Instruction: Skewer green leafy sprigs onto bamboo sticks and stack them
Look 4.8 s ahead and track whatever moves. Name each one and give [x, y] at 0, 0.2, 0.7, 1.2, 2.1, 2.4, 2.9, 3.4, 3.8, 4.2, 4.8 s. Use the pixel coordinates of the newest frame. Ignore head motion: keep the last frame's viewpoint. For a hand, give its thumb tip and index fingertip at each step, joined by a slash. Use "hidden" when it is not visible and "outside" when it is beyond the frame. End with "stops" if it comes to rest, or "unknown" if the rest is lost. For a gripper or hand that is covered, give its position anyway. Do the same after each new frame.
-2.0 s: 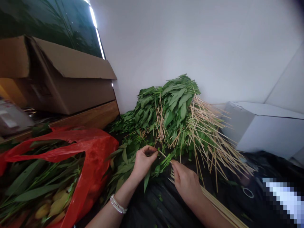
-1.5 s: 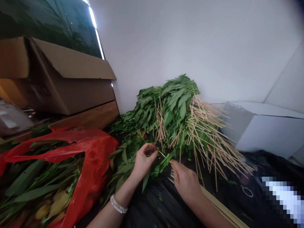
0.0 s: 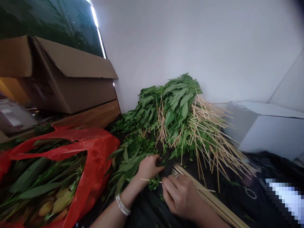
bamboo skewer with leafy sprigs: [158, 182] [158, 181] [168, 160] stops
green leafy sprig: hidden [156, 158] [149, 167] [144, 161] [147, 170] [147, 170] [151, 166] [147, 168] [148, 171] [149, 172] [152, 172]
left hand: [162, 168]/[161, 163] [160, 161]/[160, 160] [158, 149]/[158, 146] [152, 143]/[155, 141] [159, 149]/[160, 146] [159, 149]/[161, 147] [160, 152]/[163, 149] [161, 153]/[161, 149] [161, 153]/[161, 153] [161, 154]/[162, 152] [164, 158]/[166, 156]
right hand: [166, 186]/[166, 191] [166, 185]/[165, 188] [176, 168]/[172, 168] [178, 165]/[174, 164] [178, 166]/[173, 160] [178, 166]/[173, 160] [178, 167]/[173, 163] stops

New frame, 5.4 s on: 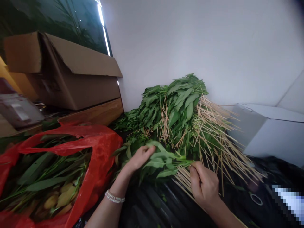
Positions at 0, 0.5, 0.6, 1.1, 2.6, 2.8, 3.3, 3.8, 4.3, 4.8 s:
bamboo skewer with leafy sprigs: [184, 162] [163, 184] [163, 182] [164, 176] [172, 159] [172, 159] [172, 161] [168, 168] [162, 180] [164, 170]
green leafy sprig: hidden hidden hidden [158, 153] [152, 168] [152, 168] [154, 171] hidden hidden hidden
left hand: [153, 147]/[157, 149] [157, 151]/[160, 149] [158, 154]/[162, 152] [157, 153]/[160, 151] [163, 151]/[162, 150] [165, 152]/[163, 152] [169, 156]/[167, 157] [156, 143]/[158, 144] [160, 158]/[159, 150] [159, 149]/[161, 147]
right hand: [192, 170]/[188, 174] [175, 189]/[175, 197] [175, 186]/[174, 194] [174, 181]/[173, 187] [181, 168]/[175, 164] [180, 168]/[175, 164] [179, 168]/[175, 166] [176, 174]/[175, 178] [172, 184]/[171, 189] [174, 176]/[172, 181]

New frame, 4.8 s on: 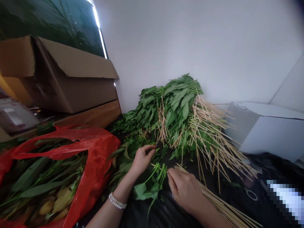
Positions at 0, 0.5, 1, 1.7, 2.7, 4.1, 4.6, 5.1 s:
bamboo skewer with leafy sprigs: [162, 170] [169, 161] [169, 161] [169, 160] [168, 162] [154, 186] [163, 167] [167, 161]
green leafy sprig: [153, 155] [148, 170] [148, 168] [149, 167] [149, 170] hidden hidden hidden
green leafy sprig: hidden hidden hidden hidden hidden [154, 157] [149, 158] [150, 162]
left hand: [156, 150]/[158, 147] [159, 153]/[161, 152] [159, 151]/[160, 148] [160, 152]/[161, 150] [160, 152]/[160, 153] [156, 160]/[155, 158] [156, 147]/[156, 146] [157, 149]/[156, 146]
right hand: [172, 176]/[170, 181] [177, 168]/[173, 170] [177, 168]/[174, 171] [177, 168]/[173, 170] [176, 169]/[172, 170] [166, 192]/[165, 197] [173, 174]/[170, 177] [176, 169]/[172, 170]

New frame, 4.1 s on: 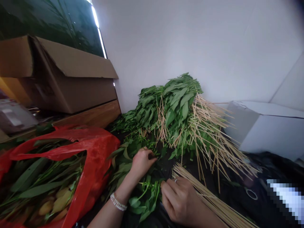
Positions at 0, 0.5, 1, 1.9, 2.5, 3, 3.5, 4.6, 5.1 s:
bamboo skewer with leafy sprigs: [154, 186] [162, 166] [167, 161] [168, 160] [168, 160] [168, 161] [167, 163] [165, 164] [153, 190]
green leafy sprig: [153, 156] [148, 158] [150, 162] [150, 165] [150, 166] [150, 169] [151, 174] hidden hidden
left hand: [156, 159]/[154, 158] [155, 146]/[155, 146] [156, 149]/[156, 145] [158, 150]/[158, 149] [159, 151]/[159, 150] [161, 155]/[160, 153] [165, 162]/[166, 160] unknown
right hand: [165, 192]/[164, 197] [173, 174]/[169, 177] [176, 169]/[172, 170] [177, 167]/[173, 166] [177, 168]/[172, 167] [176, 169]/[171, 166] [175, 170]/[170, 169] [174, 173]/[170, 175] [164, 194]/[160, 192]

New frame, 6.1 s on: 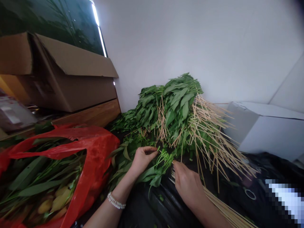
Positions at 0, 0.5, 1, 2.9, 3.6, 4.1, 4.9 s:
bamboo skewer with leafy sprigs: [167, 158] [167, 158] [167, 160] [178, 137] [157, 149] [164, 87] [188, 83]
right hand: [180, 170]/[172, 163] [180, 170]/[172, 164] [179, 171]/[172, 166] [193, 158]/[189, 153] [183, 164]/[174, 156] [196, 121]/[186, 103] [198, 93]/[196, 85]

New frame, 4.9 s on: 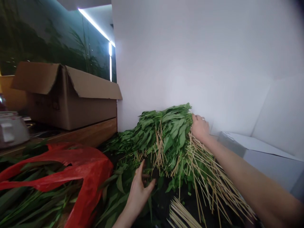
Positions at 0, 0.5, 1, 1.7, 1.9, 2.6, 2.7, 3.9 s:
bare bamboo skewer: hidden hidden hidden [203, 223] [197, 203] [193, 213] [192, 213] [185, 206]
green leafy sprig: hidden hidden hidden hidden [153, 195] [153, 194] [153, 194] [149, 203]
left hand: [152, 179]/[144, 161] [151, 178]/[151, 177] [149, 177]/[149, 178] [145, 190]/[154, 187] [151, 182]/[156, 180] [155, 192]/[158, 187] [154, 189]/[157, 187] [162, 184]/[160, 183]
right hand: [195, 124]/[193, 116] [187, 169]/[184, 172] [201, 220]/[197, 226] [206, 220]/[203, 227] [200, 205]/[193, 204] [181, 203]/[174, 195] stops

